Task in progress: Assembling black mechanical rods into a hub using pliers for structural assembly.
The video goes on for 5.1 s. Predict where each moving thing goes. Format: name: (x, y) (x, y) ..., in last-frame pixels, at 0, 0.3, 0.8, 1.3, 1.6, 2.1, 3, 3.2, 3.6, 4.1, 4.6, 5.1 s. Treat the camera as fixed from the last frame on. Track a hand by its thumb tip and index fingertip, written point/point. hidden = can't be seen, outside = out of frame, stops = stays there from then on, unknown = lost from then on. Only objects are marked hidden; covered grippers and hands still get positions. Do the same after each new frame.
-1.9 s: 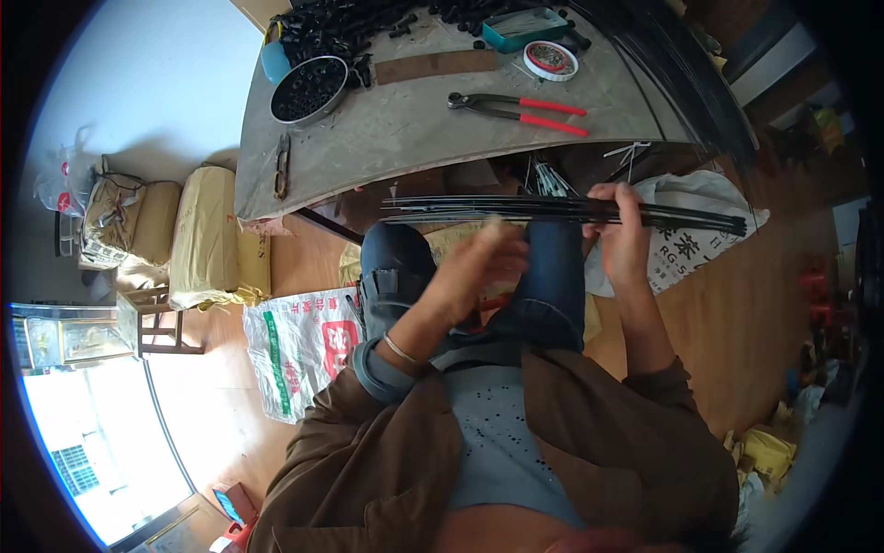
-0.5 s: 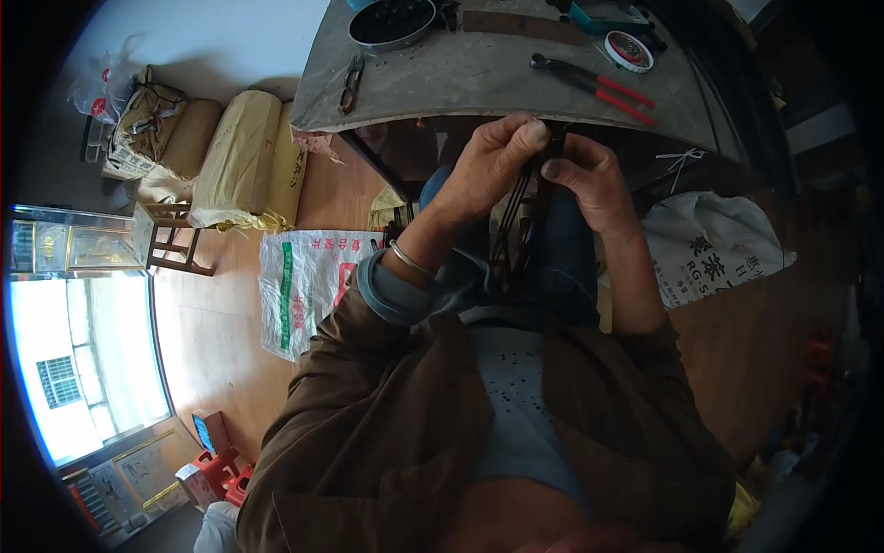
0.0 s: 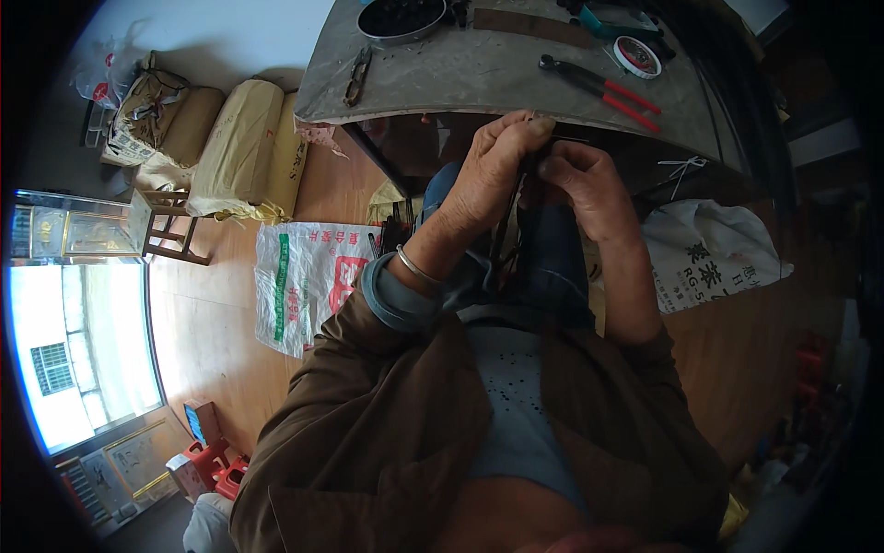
wired bundle of black rods: (514, 207) (512, 211) (516, 207) (521, 206) (521, 209) (525, 203) (536, 181) (534, 182) (512, 178) (519, 166) (524, 176) (528, 180)
left hand: (540, 124)/(544, 148) (524, 125)/(541, 145) (531, 108)/(535, 131) (535, 114)/(547, 125) (534, 114)/(548, 130) (546, 121)/(565, 138) (549, 118)/(551, 120) (556, 124)/(551, 126) (428, 2)/outside outside (521, 84)/(547, 84) (521, 83)/(546, 94)
right hand: (539, 159)/(535, 169) (537, 156)/(532, 170) (532, 150)/(534, 151) (538, 150)/(538, 145) (545, 145)/(542, 143) (579, 132)/(571, 135) (549, 151)/(541, 141) (536, 156)/(534, 140) (527, 152)/(532, 146) (535, 148)/(536, 140) (529, 150)/(523, 147) (525, 144)/(519, 140)

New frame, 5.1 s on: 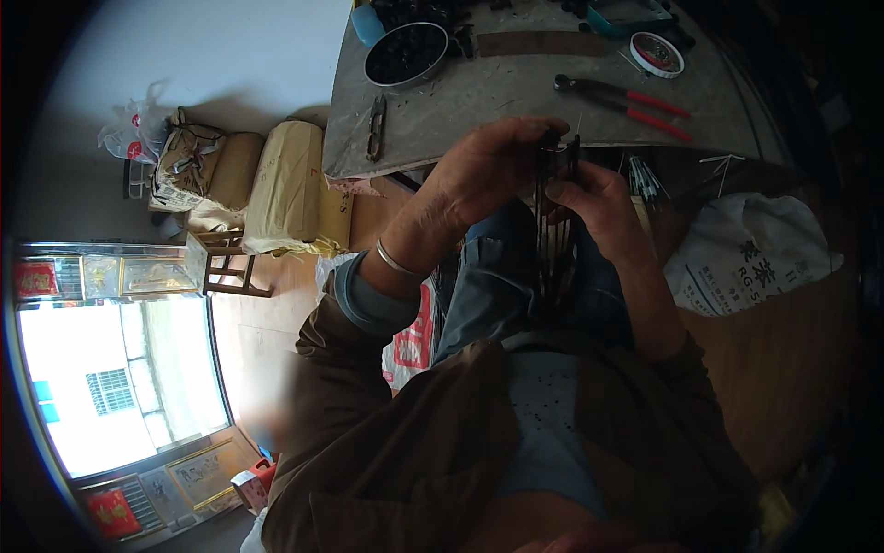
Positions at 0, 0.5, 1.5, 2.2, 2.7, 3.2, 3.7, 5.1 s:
wired bundle of black rods: (555, 224) (549, 225) (551, 222) (555, 217) (558, 242) (553, 228) (551, 226) (540, 228)
black plastic hub: (550, 140) (542, 139) (563, 139) (549, 133) (557, 172) (550, 132) (538, 142) (532, 163)
left hand: (532, 124)/(562, 128) (521, 124)/(553, 127) (555, 141)/(558, 124) (545, 146)/(549, 122) (548, 166)/(572, 149) (554, 142)/(542, 124) (540, 161)/(536, 136) (556, 185)/(552, 166)
right hand: (549, 185)/(543, 179) (548, 182)/(540, 179) (560, 170)/(547, 172) (556, 170)/(551, 173) (550, 206)/(547, 213) (548, 172)/(542, 176) (554, 184)/(552, 184) (545, 202)/(553, 217)

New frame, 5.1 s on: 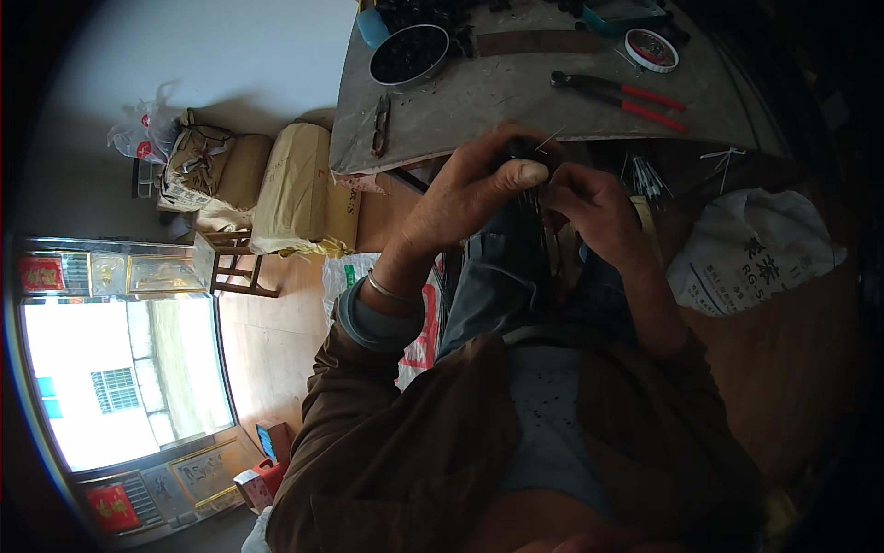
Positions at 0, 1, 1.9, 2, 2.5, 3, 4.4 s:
wired bundle of black rods: (535, 214) (478, 212) (495, 206) (499, 207) (498, 218) (504, 234) (499, 264)
black plastic hub: (524, 149) (466, 169) hidden hidden hidden hidden hidden
red-handled pliers: (616, 95) (616, 95) (638, 82) (608, 109) (603, 145) (593, 210) (594, 233)
left hand: (546, 168)/(544, 153) (422, 137)/(485, 166) (446, 133)/(516, 156) (452, 132)/(521, 152) (458, 131)/(521, 153) (465, 137)/(529, 175) (479, 168)/(529, 211)
right hand: (540, 190)/(548, 205) (497, 158)/(502, 145) (623, 102)/(634, 101) (614, 141)/(623, 123) (629, 155)/(613, 127) (610, 259)/(598, 234) (607, 260)/(607, 249)

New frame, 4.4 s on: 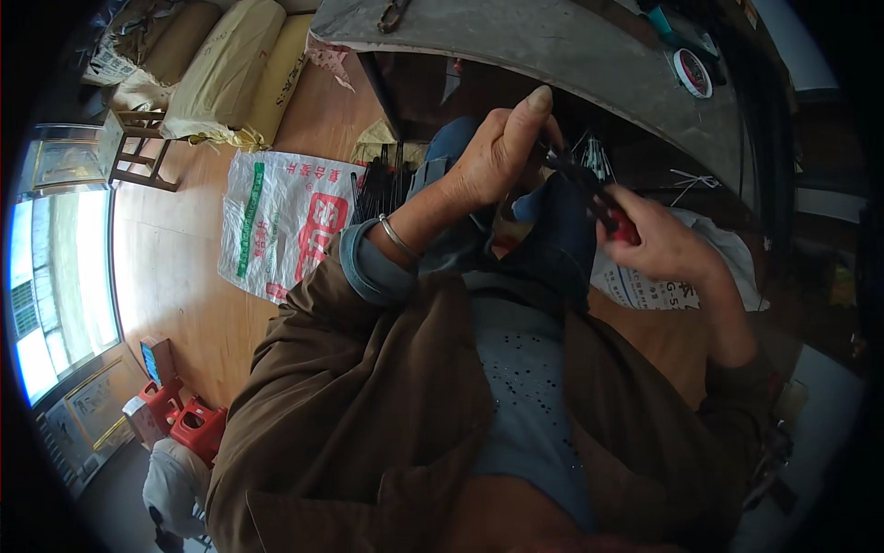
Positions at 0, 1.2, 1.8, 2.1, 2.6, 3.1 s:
wired bundle of black rods: (511, 200) (485, 165) (495, 160) (504, 162) (525, 174) (502, 155)
black plastic hub: hidden (503, 128) (513, 122) (525, 123) (556, 113) (503, 85)
red-handled pliers: (601, 203) (599, 187) (691, 64) (707, 67) (703, 85) (568, 81)
left hand: (543, 90)/(556, 157) (497, 74)/(528, 138) (504, 68)/(538, 136) (518, 69)/(548, 135) (548, 106)/(589, 117) (478, 73)/(516, 54)
right hand: (608, 234)/(608, 223) (597, 201)/(606, 213) (690, 71)/(695, 69) (703, 66)/(711, 70) (701, 59)/(698, 83) (525, 65)/(519, 86)

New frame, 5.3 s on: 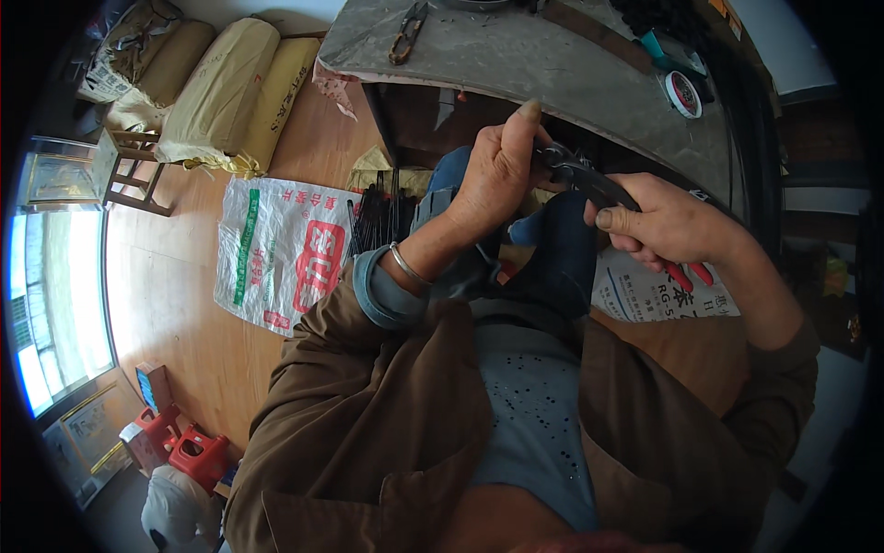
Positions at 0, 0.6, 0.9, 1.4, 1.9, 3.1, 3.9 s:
wired bundle of black rods: (518, 207) (478, 155) (276, 117) (372, 222) hidden hidden hidden
red-handled pliers: (628, 210) (616, 158) (653, 111) stops
loose bunch of black hinged rods: hidden hidden hidden hidden hidden (727, 119) (813, 110)
left hand: (528, 98)/(549, 159) (461, 41)/(501, 61) (73, 97)/(108, 81) (341, 181)/(312, 176) (384, 162)/(377, 159) (407, 202)/(406, 194) (432, 183)/(429, 173)
right hand: (596, 218)/(599, 223) (592, 165)/(601, 170) (615, 113)/(641, 108) (722, 133)/(738, 135) (734, 143)/(738, 146) (726, 133)/(730, 139) (812, 110)/(808, 122)

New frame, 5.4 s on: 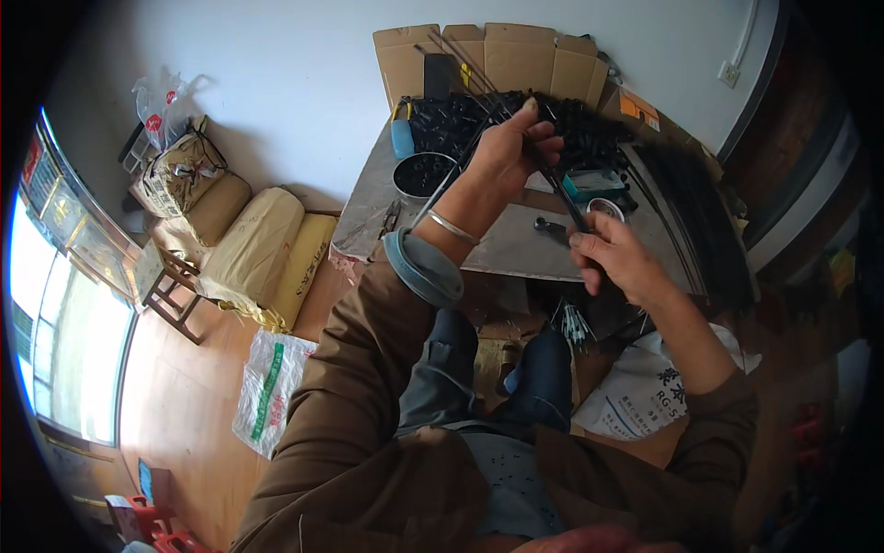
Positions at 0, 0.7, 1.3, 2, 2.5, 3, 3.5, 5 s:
loose bunch of black hinged rods: (541, 166) (581, 190) (558, 181) (531, 166) (568, 167) (567, 168) (547, 145) (560, 151)
a few black hinged rods: hidden hidden (585, 201) (680, 190) (681, 202) (652, 185) (673, 168) (666, 232)
left hand: (528, 103)/(543, 122) (568, 135)/(587, 156) (566, 144)/(559, 150) (544, 123)/(551, 136) (567, 137)/(583, 144) (577, 139)/(590, 141) (547, 115)/(562, 121) (576, 101)/(592, 111)
right hand: (574, 238)/(573, 237) (604, 249)/(596, 259) (593, 232)/(588, 245) (683, 211)/(673, 221) (658, 214)/(650, 218) (636, 208)/(626, 214) (658, 170)/(650, 182) (677, 252)/(683, 252)

